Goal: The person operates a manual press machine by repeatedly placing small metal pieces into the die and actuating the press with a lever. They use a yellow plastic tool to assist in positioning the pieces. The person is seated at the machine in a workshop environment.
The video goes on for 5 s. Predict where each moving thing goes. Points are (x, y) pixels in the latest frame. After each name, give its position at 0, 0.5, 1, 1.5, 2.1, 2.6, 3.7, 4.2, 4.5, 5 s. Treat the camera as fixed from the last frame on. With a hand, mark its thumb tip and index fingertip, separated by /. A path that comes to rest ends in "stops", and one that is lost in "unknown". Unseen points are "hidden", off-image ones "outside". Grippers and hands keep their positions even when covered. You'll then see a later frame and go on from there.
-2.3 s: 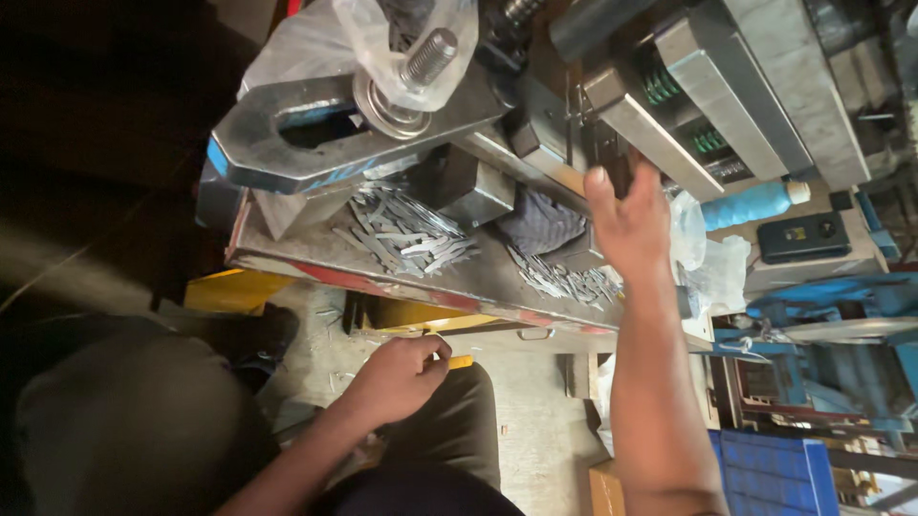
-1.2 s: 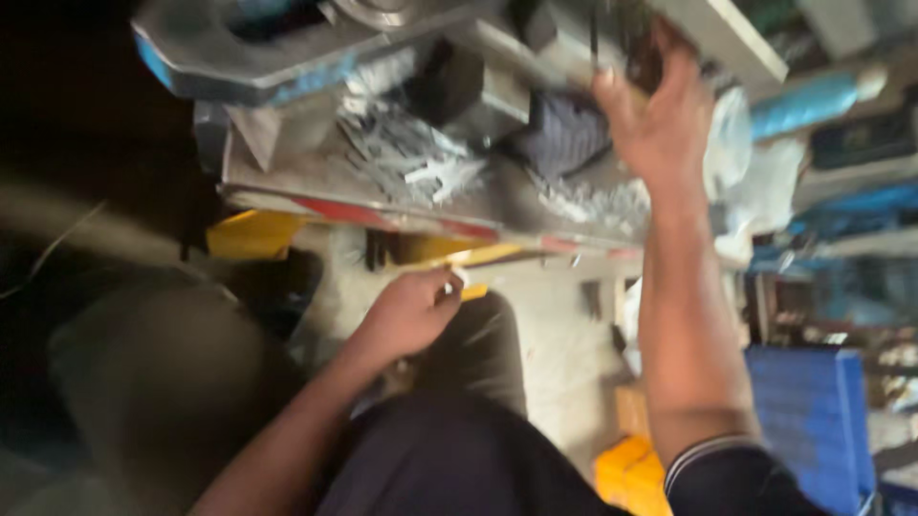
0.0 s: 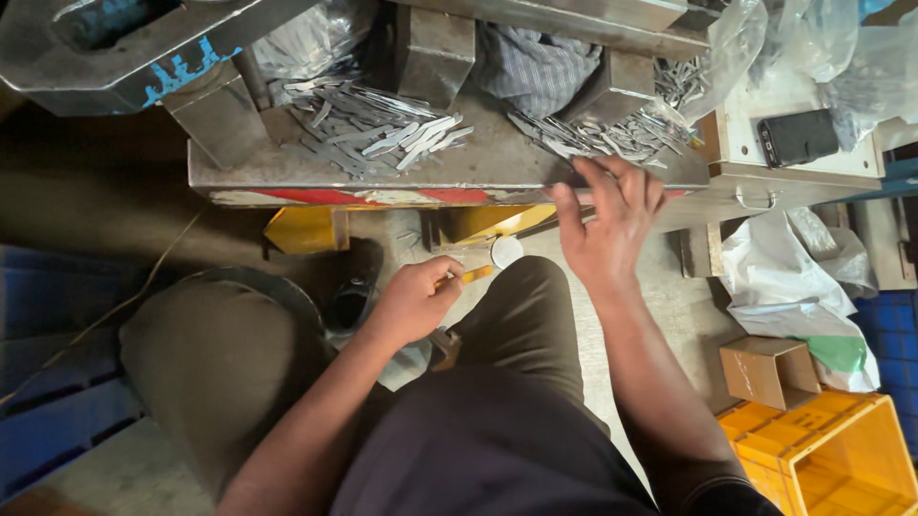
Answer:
small flat metal strip: hidden (543, 156) (528, 154) (523, 158) (496, 152) hidden outside outside outside outside
right hand: (556, 186)/(575, 162) (560, 165)/(562, 152) (543, 167)/(544, 154) (538, 169)/(544, 161) (509, 198)/(514, 161) (613, 106)/(627, 103) outside outside outside outside

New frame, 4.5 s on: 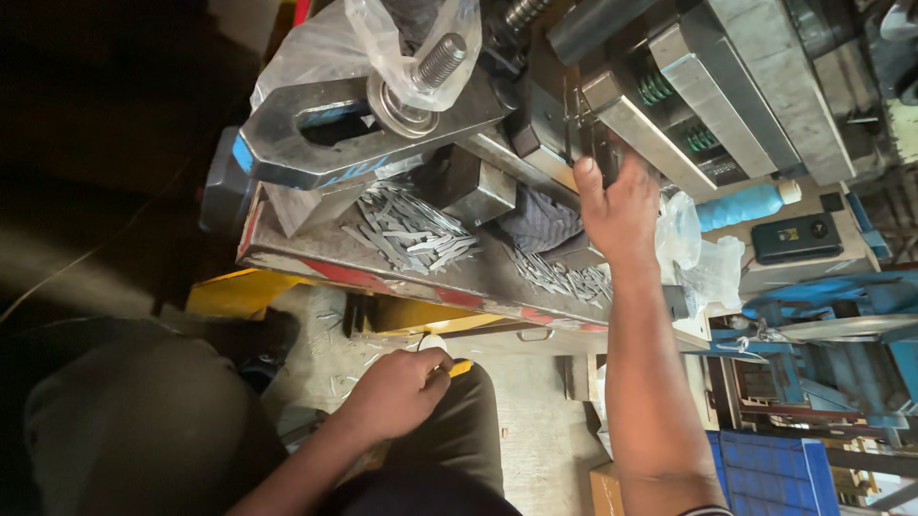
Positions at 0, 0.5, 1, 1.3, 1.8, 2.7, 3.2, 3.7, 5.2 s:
yellow plastic utility knife: (458, 368) (465, 371) (456, 366) (448, 364) (437, 375) (426, 425) (412, 411) (412, 378) (613, 184)
small flat metal strip: (579, 115) (583, 133) (589, 129) hidden hidden hidden hidden hidden hidden
left hand: (446, 378)/(446, 374) (453, 382)/(449, 379) (444, 376)/(443, 372) (440, 373)/(437, 365) (432, 376)/(428, 368) (423, 428)/(418, 414) (409, 416)/(408, 402) (400, 386)/(399, 378) (593, 186)/(596, 185)
right hand: (581, 162)/(612, 131) (555, 179)/(613, 130) (567, 183)/(622, 129) (563, 190)/(624, 137) (568, 234)/(632, 194) (541, 311)/(535, 315) (544, 310)/(536, 321) (536, 310)/(533, 316) (542, 319)/(549, 314)

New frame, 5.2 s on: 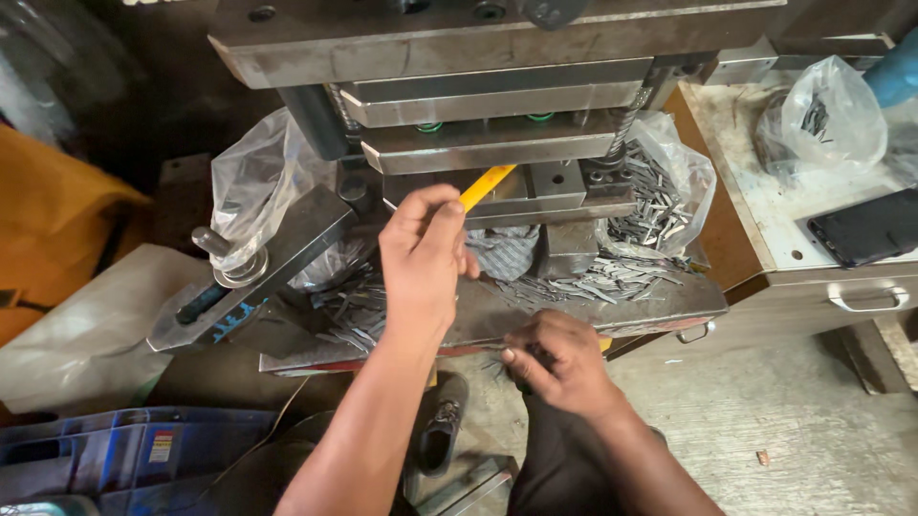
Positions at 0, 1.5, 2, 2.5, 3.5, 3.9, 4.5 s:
yellow plastic utility knife: (480, 188) (429, 340) (449, 197) (453, 185) (475, 180) (521, 421) (480, 408)
left hand: (453, 206)/(461, 200) (384, 382)/(391, 368) (407, 218)/(414, 211) (429, 190)/(433, 190) (453, 184)/(453, 186) (478, 412)/(483, 407) (469, 409)/(474, 402)
right hand: (509, 351)/(519, 341) (697, 203)/(711, 192) (665, 235)/(708, 211) (655, 235)/(695, 212) (656, 236)/(692, 215) (640, 248)/(669, 222) (460, 226)/(487, 147)

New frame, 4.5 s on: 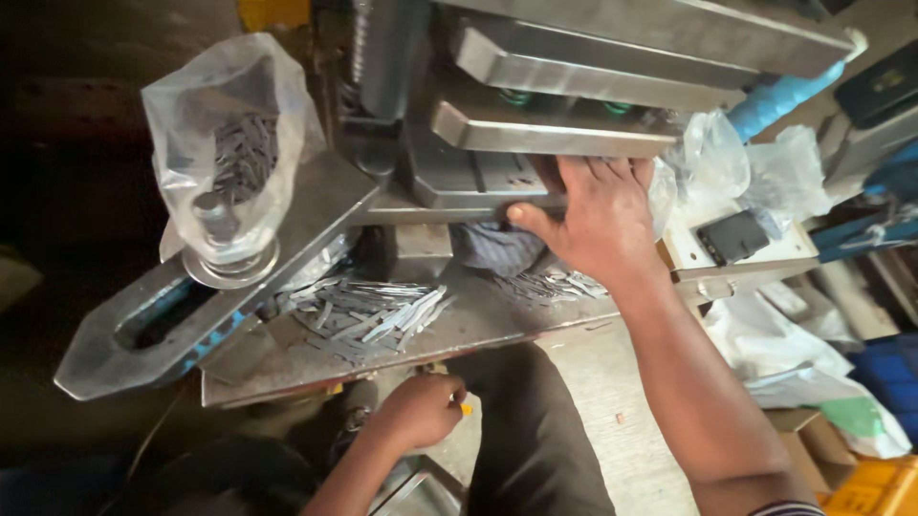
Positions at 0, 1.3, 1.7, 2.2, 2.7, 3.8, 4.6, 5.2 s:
small flat metal strip: hidden hidden hidden hidden hidden (497, 318) (498, 315) (549, 166)
right hand: (509, 216)/(553, 135) (531, 218)/(574, 149) (518, 186)/(552, 128) (516, 180)/(547, 131) (507, 173)/(537, 132) (510, 349)/(516, 339) (521, 336)/(525, 330) (569, 191)/(568, 181)

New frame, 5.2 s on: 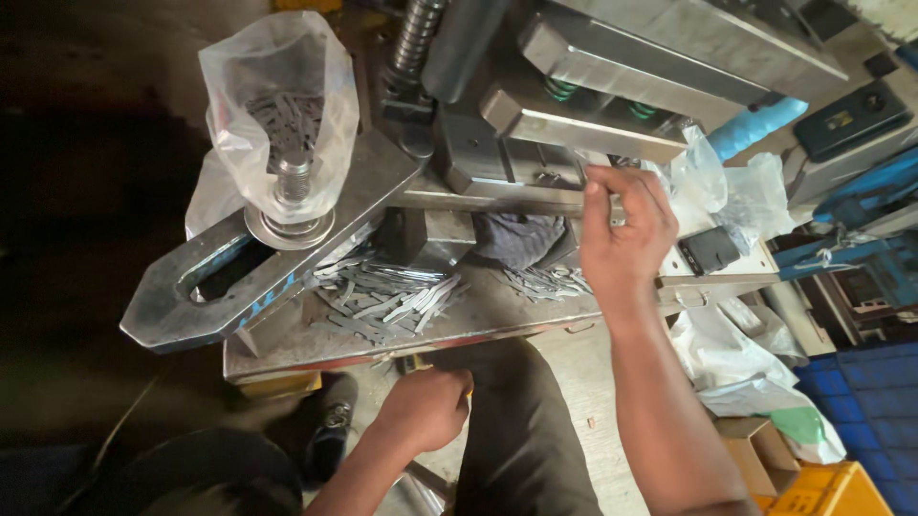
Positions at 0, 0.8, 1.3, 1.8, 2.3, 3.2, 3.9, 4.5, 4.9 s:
yellow plastic utility knife: (468, 394) hidden hidden hidden hidden hidden (481, 194) (506, 164) (518, 173)
small flat metal strip: (578, 161) (519, 143) (521, 143) (540, 151) (540, 150) hidden hidden hidden hidden
left hand: (458, 406)/(459, 398) (465, 401)/(462, 396) (464, 403)/(464, 396) (468, 407)/(464, 400) (464, 407)/(461, 400) (464, 408)/(461, 399) (442, 233)/(449, 229) (471, 179)/(475, 171) (488, 198)/(492, 192)
right hand: (595, 184)/(595, 175) (532, 161)/(552, 119) (534, 163)/(552, 119) (527, 189)/(570, 128) (519, 192)/(570, 121) (522, 207)/(579, 131) (507, 218)/(524, 116) (517, 215)/(521, 126) (517, 219)/(535, 128)

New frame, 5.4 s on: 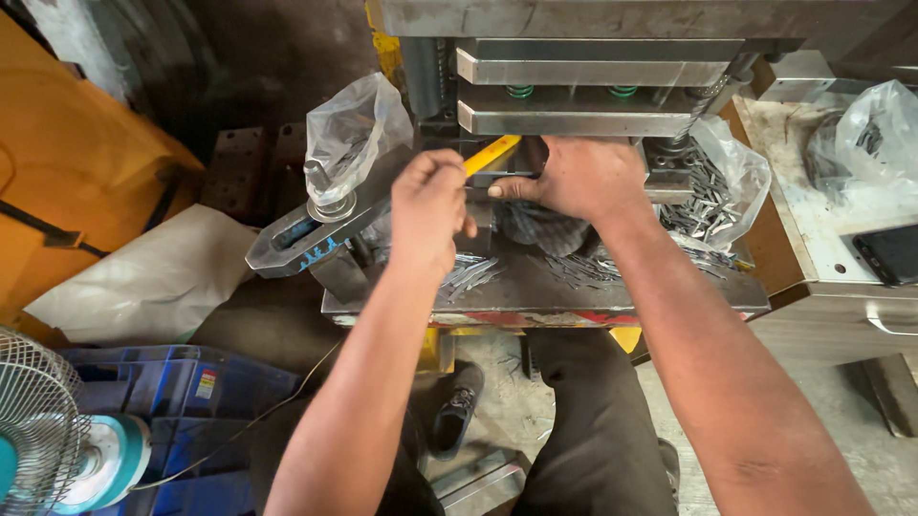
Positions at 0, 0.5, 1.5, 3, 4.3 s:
yellow plastic utility knife: (488, 155) (457, 167) (489, 353) (490, 359) (504, 366)
left hand: (460, 170)/(464, 166) (445, 206)/(446, 199) (481, 352)/(484, 348) (486, 360)/(493, 344) (486, 375)/(490, 371)
right hand: (491, 197)/(526, 121) (496, 189)/(510, 111) (349, 129)/(328, 110) (480, 185)/(487, 124) (511, 197)/(524, 159)

